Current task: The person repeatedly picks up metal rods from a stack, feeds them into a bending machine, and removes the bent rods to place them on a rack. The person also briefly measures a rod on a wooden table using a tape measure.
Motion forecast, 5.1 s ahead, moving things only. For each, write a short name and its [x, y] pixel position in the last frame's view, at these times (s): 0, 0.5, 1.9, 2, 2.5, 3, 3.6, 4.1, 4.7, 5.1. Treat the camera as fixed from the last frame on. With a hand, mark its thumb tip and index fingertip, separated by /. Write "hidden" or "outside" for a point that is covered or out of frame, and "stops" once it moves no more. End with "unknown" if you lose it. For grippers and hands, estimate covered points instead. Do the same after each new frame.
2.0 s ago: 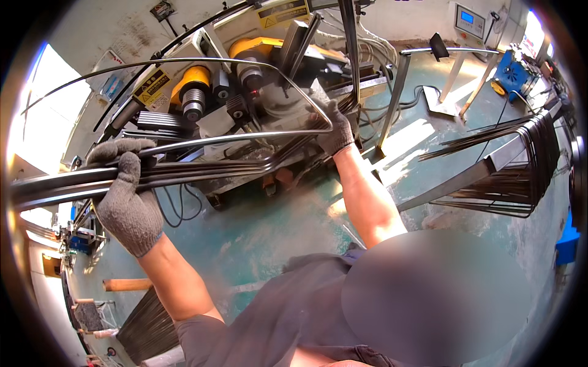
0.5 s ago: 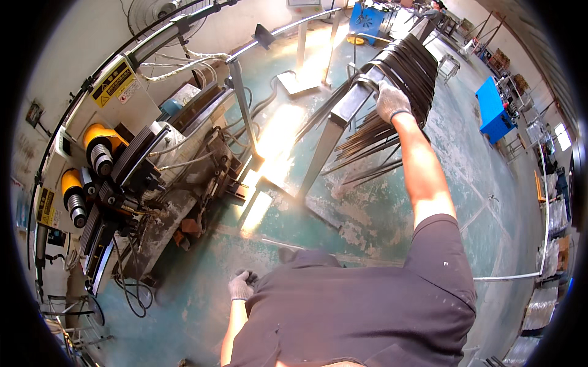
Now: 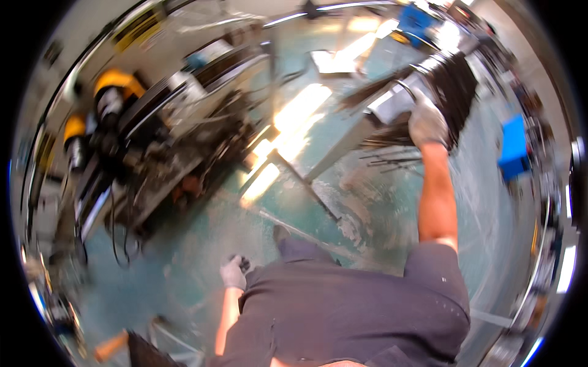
single U-shaped bent metal rod: [409, 91] [193, 267] outside outside outside outside outside outside stops
left hand: [239, 257]/[239, 254] [235, 308]/[237, 307] outside outside outside outside outside outside stops
right hand: [418, 107]/[418, 92] [205, 268]/[198, 259] outside outside outside outside outside outside stops

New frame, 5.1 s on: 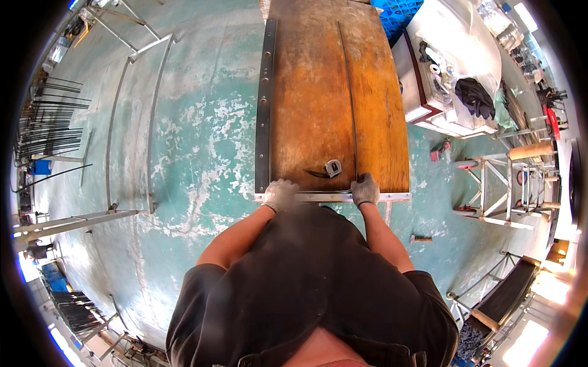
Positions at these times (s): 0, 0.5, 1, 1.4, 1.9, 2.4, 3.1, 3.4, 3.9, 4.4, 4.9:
single U-shaped bent metal rod: [314, 192] [315, 191] [316, 192] [314, 193] [314, 193] [313, 192] [308, 192] [310, 191] [309, 194] [311, 174] [368, 192]
left hand: [291, 195]/[292, 193] [293, 192]/[294, 189] [289, 194]/[291, 191] [253, 189]/[253, 186] [256, 186]/[257, 182] [256, 184]/[256, 181] [270, 185]/[271, 181] [256, 183]/[257, 179] [256, 183]/[258, 180] [254, 177]/[256, 174] [313, 158]/[319, 161]
right hand: [356, 183]/[362, 178] [356, 182]/[360, 180] [355, 183]/[362, 180] [355, 184]/[361, 181] [356, 183]/[361, 180] [332, 197]/[334, 193] [319, 198]/[318, 193] [313, 196]/[312, 193] [306, 198]/[311, 192] [312, 178]/[316, 170] [381, 187]/[378, 184]

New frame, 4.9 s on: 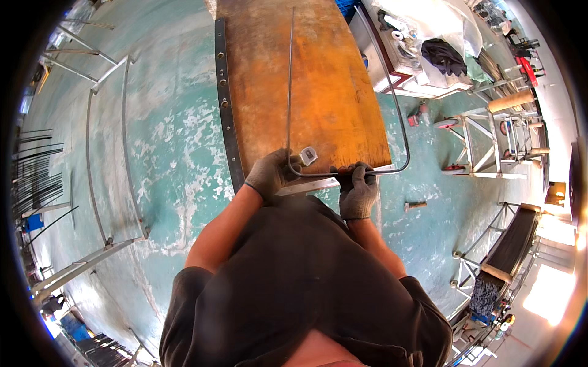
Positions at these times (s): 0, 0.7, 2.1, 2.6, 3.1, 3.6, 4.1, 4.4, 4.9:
single U-shaped bent metal rod: [347, 173] [299, 179] [290, 184] [290, 184] [291, 184] [293, 184] [294, 183] [300, 190] [226, 288]
left hand: [284, 151]/[292, 152] [253, 167]/[252, 162] [270, 192]/[269, 189] [272, 194]/[269, 190] [277, 200]/[274, 196] [265, 201]/[265, 196] [256, 195]/[254, 193] [252, 193]/[257, 194] [247, 244]/[245, 234]
right hand: [359, 167]/[356, 164] [327, 169]/[325, 173] [305, 186]/[306, 183] [304, 187]/[306, 184] [302, 187]/[303, 186] [333, 164]/[338, 158] [330, 161]/[329, 159] [329, 165]/[332, 162] [236, 303]/[227, 289]

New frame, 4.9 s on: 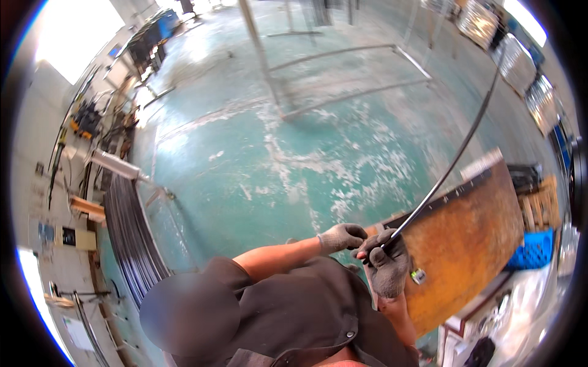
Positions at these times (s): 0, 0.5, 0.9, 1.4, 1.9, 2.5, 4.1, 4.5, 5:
single U-shaped bent metal rod: [390, 240] [240, 162] [197, 126] [151, 102] [140, 82] [126, 64] hidden hidden hidden
left hand: [363, 243]/[365, 238] [234, 178]/[235, 172] [184, 132]/[184, 129] [157, 101]/[157, 99] [147, 90]/[148, 89] [140, 96]/[140, 96] [118, 111]/[119, 112] [125, 126]/[125, 127] [124, 141]/[124, 143]
right hand: [375, 251]/[381, 241] [243, 145]/[246, 143] [222, 118]/[219, 118] [167, 105]/[170, 106] [150, 80]/[152, 81] [133, 60]/[135, 61] [116, 100]/[116, 100] [107, 133]/[106, 135] [122, 171]/[126, 172]

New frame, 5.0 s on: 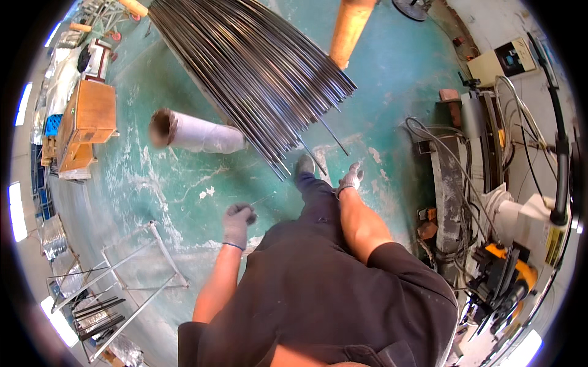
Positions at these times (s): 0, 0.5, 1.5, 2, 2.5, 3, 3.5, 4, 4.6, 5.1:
bundle of long straight metal rods: hidden hidden hidden hidden [274, 86] [331, 200] [451, 243] [495, 254] [507, 268] [501, 268]
left hand: [247, 209]/[248, 205] [253, 189]/[255, 186] [239, 161]/[241, 158] [260, 153]/[262, 151] [271, 119]/[276, 123] [319, 141]/[320, 144] [483, 183]/[482, 183] [530, 158]/[529, 156] [523, 170]/[523, 176] [522, 202]/[521, 204]
right hand: [347, 165]/[352, 168] [318, 110]/[332, 117] [296, 114]/[302, 113] [294, 96]/[299, 103] [333, 193]/[347, 198] [374, 294]/[374, 296] [432, 291]/[436, 283] [466, 309]/[466, 307] [494, 310]/[496, 305] [489, 299]/[486, 302]

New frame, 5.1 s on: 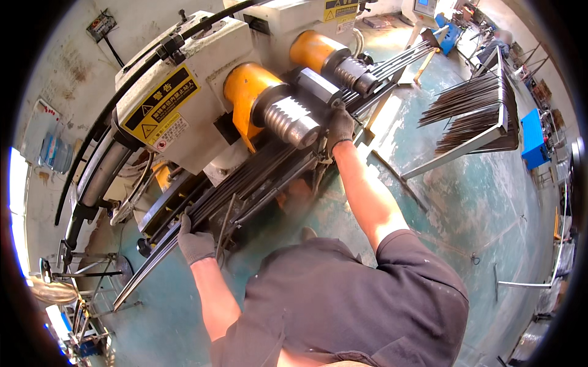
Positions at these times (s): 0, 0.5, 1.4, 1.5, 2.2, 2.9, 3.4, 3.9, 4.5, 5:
bundle of long straight metal rods: [271, 156] [269, 165] [244, 187] [239, 189] [220, 210] [274, 146] stops
left hand: [180, 217]/[183, 208] [163, 248]/[166, 239] [156, 270]/[159, 254] [149, 283]/[151, 267] [129, 303]/[128, 294] [202, 295]/[202, 291] [229, 253]/[231, 252] [246, 278]/[246, 277] [255, 263]/[254, 262] [246, 252]/[248, 253]
right hand: [322, 115]/[329, 108] [361, 128]/[350, 131] [339, 187]/[334, 195] [338, 191]/[334, 200] [317, 226]/[316, 233] [318, 221]/[323, 227] [321, 201]/[325, 204] [348, 250]/[353, 251] [332, 219]/[335, 220] [355, 210]/[357, 217]

